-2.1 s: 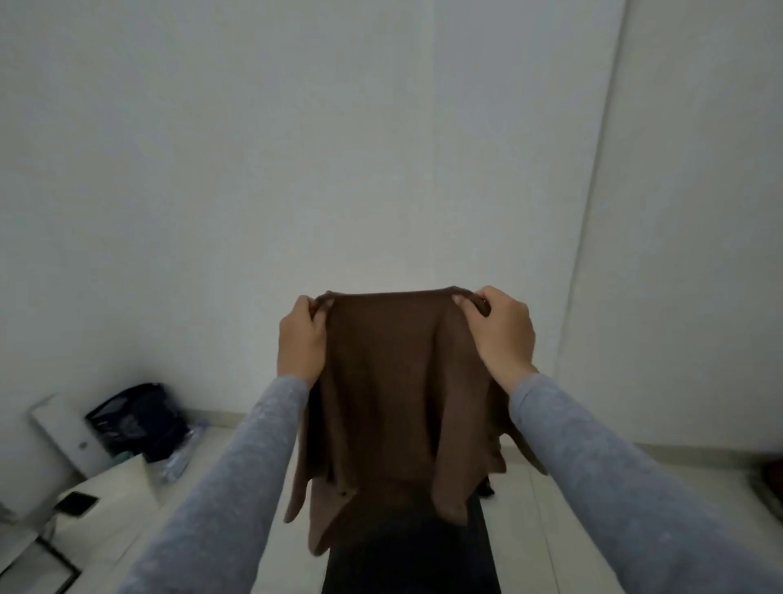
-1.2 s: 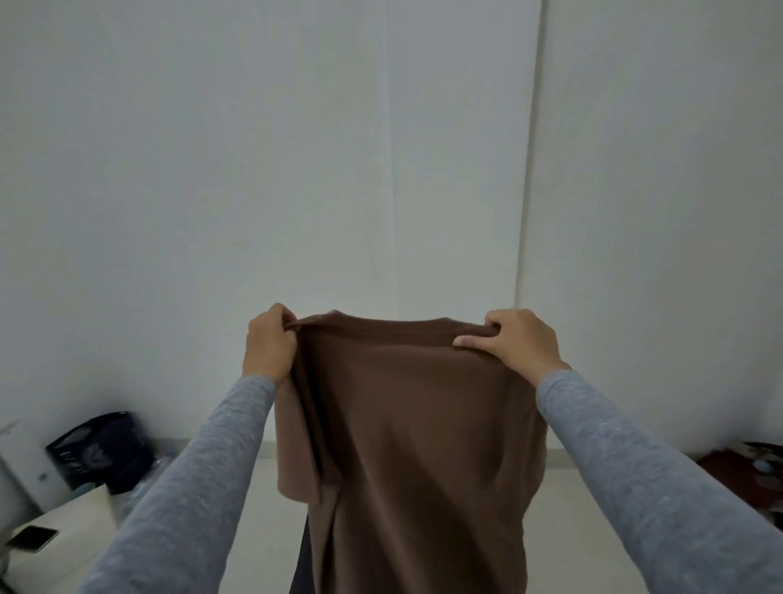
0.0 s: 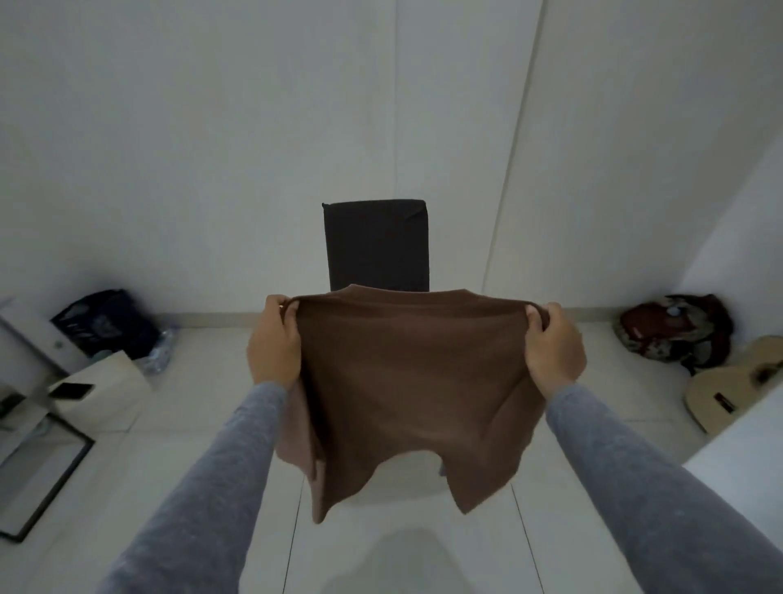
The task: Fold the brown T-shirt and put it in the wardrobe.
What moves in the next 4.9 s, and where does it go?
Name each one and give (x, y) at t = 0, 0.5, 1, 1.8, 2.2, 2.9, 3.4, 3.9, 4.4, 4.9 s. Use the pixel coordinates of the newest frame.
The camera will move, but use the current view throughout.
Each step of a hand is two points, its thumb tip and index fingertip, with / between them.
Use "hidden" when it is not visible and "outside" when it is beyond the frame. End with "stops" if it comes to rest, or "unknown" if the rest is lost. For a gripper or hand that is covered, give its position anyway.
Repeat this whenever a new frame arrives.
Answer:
brown T-shirt: (410, 380) (422, 473) (396, 391) (390, 388) (390, 408) (394, 407) (394, 407) (400, 403) (390, 403) (376, 397)
left hand: (290, 303)/(288, 305) (299, 384)/(303, 387) (319, 344)/(320, 346) (334, 332)/(334, 336) (372, 360)/(372, 358) (354, 369)/(359, 362) (352, 360)/(352, 358) (342, 362)/(345, 357) (324, 373)/(323, 378) (336, 343)/(339, 350)
right hand: (536, 306)/(536, 319) (502, 361)/(503, 377) (452, 319)/(454, 331) (432, 316)/(433, 324) (401, 354)/(402, 351) (394, 376)/(408, 381) (364, 396)/(383, 406) (348, 432)/(355, 450) (325, 448)/(329, 443) (332, 448)/(337, 448)

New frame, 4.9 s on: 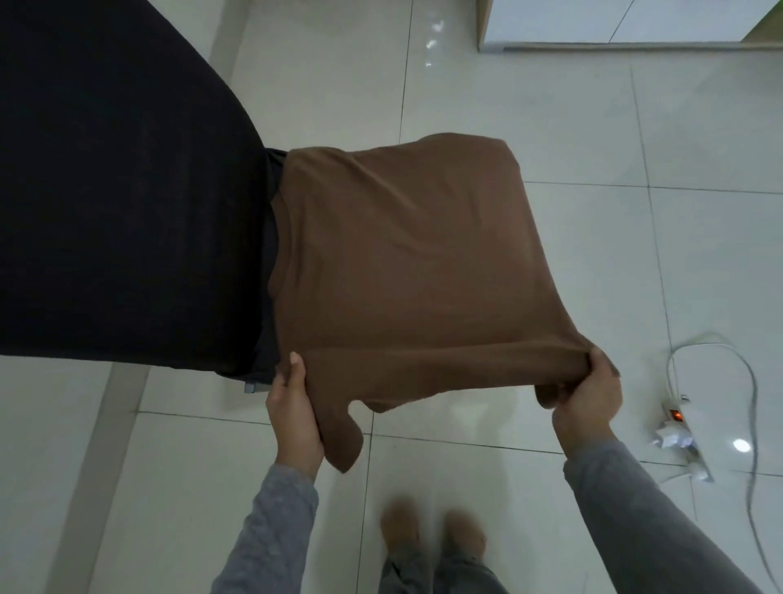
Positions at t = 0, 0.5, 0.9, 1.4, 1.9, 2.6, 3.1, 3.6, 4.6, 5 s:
brown T-shirt: (416, 276) (407, 231) (407, 224) (403, 223) (406, 220) (404, 213) (389, 205) (392, 212) (403, 212) (395, 207)
left hand: (296, 348)/(307, 344) (284, 260)/(293, 244) (296, 259)/(280, 257) (287, 291)/(292, 302) (276, 301)/(280, 305) (325, 291)/(302, 265) (339, 236)/(339, 199) (320, 181)/(317, 184) (323, 180)/(317, 187) (336, 178)/(321, 174)
right hand: (588, 348)/(576, 340) (588, 248)/(578, 255) (524, 241)/(531, 234) (532, 278)/(534, 304) (538, 291)/(529, 297) (422, 266)/(420, 266) (432, 225)/(420, 205) (516, 230)/(515, 214) (420, 195)/(428, 182) (399, 175)/(394, 176)

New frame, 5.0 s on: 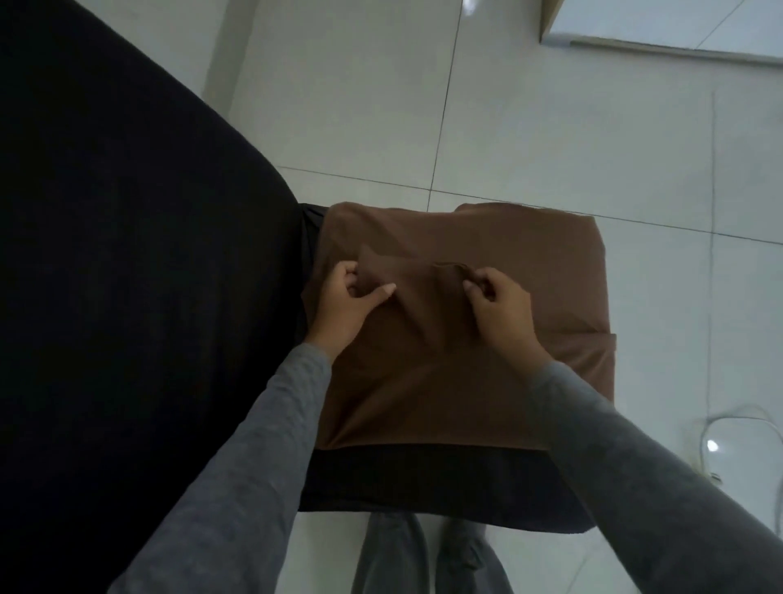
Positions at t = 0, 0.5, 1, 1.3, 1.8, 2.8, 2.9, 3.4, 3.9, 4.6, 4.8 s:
brown T-shirt: (462, 328) (460, 325) (459, 325) (464, 326) (463, 325) (459, 327) (456, 332) (453, 339) (462, 316) (479, 303) (484, 299)
left hand: (392, 280)/(372, 268) (357, 371)/(365, 374) (352, 331)/(333, 331) (338, 320)/(339, 334) (352, 314)/(355, 330) (310, 404)/(310, 381) (321, 427)/(319, 382) (423, 324)/(408, 296) (454, 197)/(451, 203) (469, 208)/(465, 197) (466, 200)/(459, 191)
right hand: (469, 282)/(462, 282) (492, 349)/(470, 340) (471, 331)/(488, 353) (478, 320)/(491, 356) (465, 315)/(482, 346) (472, 364)/(486, 373) (481, 370)/(496, 373) (512, 314)/(521, 285) (521, 189)/(510, 202) (525, 191)/(521, 198) (539, 193)/(535, 193)

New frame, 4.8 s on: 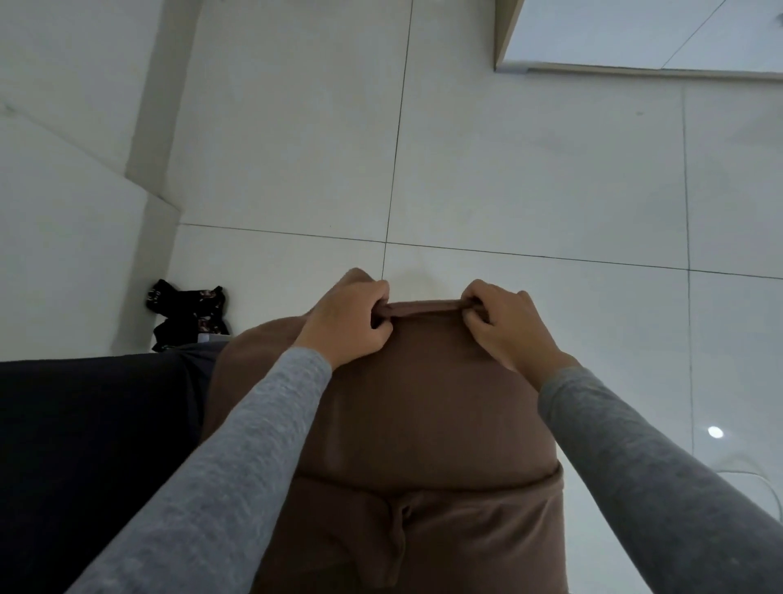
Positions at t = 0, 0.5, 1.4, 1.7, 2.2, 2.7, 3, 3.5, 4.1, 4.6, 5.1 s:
brown T-shirt: (404, 453) (399, 460) (389, 502) (382, 505) (380, 513) (382, 527) (387, 517) (386, 518) (382, 533) stops
left hand: (387, 318)/(375, 313) (321, 302)/(306, 297) (272, 480)/(275, 444) (303, 589)/(302, 528) (235, 500)/(231, 515) (215, 566)/(202, 587) (271, 593)/(281, 578) outside outside (213, 531)/(233, 501) (286, 504)/(263, 438)
right hand: (469, 308)/(465, 309) (539, 340)/(533, 339) (611, 440)/(617, 431) (541, 516)/(549, 498) (507, 489)/(503, 493) (538, 515)/(532, 487) (431, 552)/(432, 557) (354, 569)/(359, 592) outside (396, 526)/(401, 536) (349, 518)/(362, 455)

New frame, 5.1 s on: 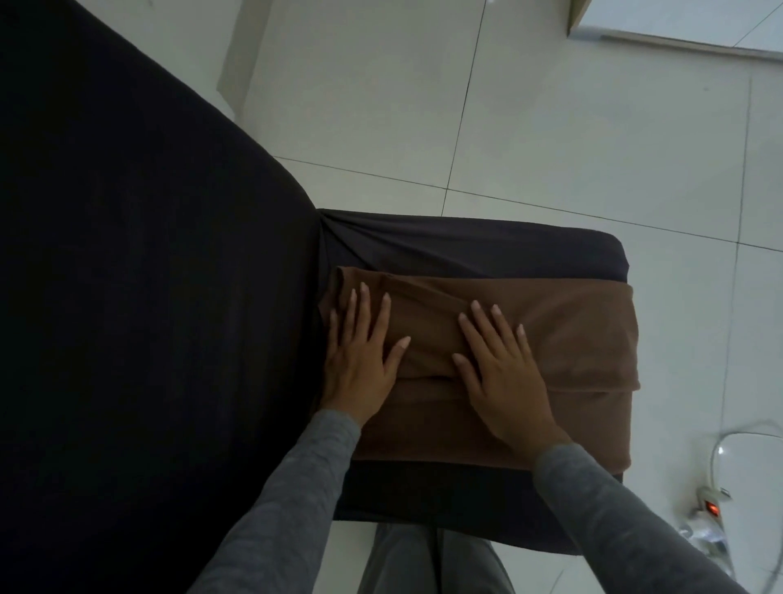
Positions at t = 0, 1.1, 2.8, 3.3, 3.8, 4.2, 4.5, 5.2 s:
brown T-shirt: (483, 370) (450, 367) (610, 378) (539, 378) (463, 378) (449, 381) (453, 372) (443, 372)
left hand: (407, 336)/(380, 294) (525, 410)/(524, 361) (777, 334)/(721, 334) unknown
right hand: (459, 354)/(464, 315) (612, 361)/(589, 357) unknown

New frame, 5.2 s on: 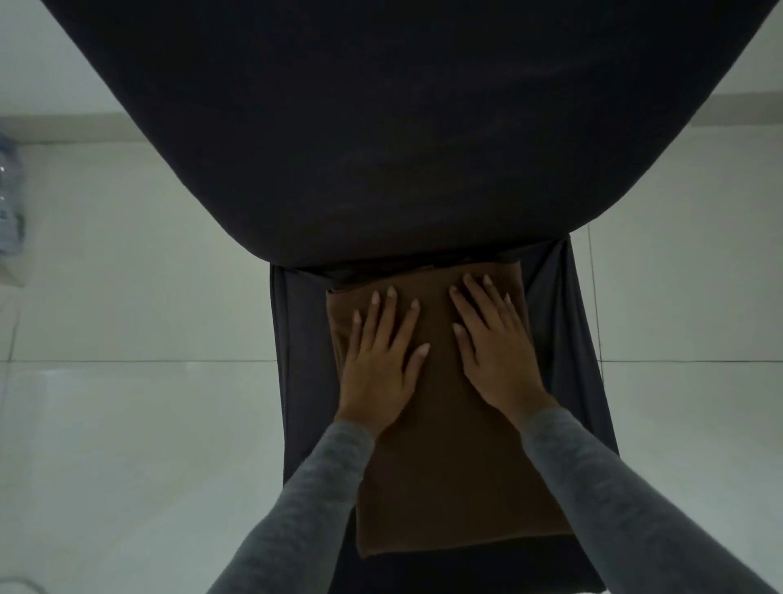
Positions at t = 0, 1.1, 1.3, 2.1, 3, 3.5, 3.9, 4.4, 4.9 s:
brown T-shirt: (447, 410) (447, 410) (443, 412) outside hidden hidden hidden hidden hidden
left hand: (422, 340)/(409, 299) (404, 504)/(381, 451) (464, 546)/(449, 478) outside/(494, 587) unknown
right hand: (460, 321)/(459, 284) (535, 504)/(552, 477) (525, 492)/(557, 488) outside unknown

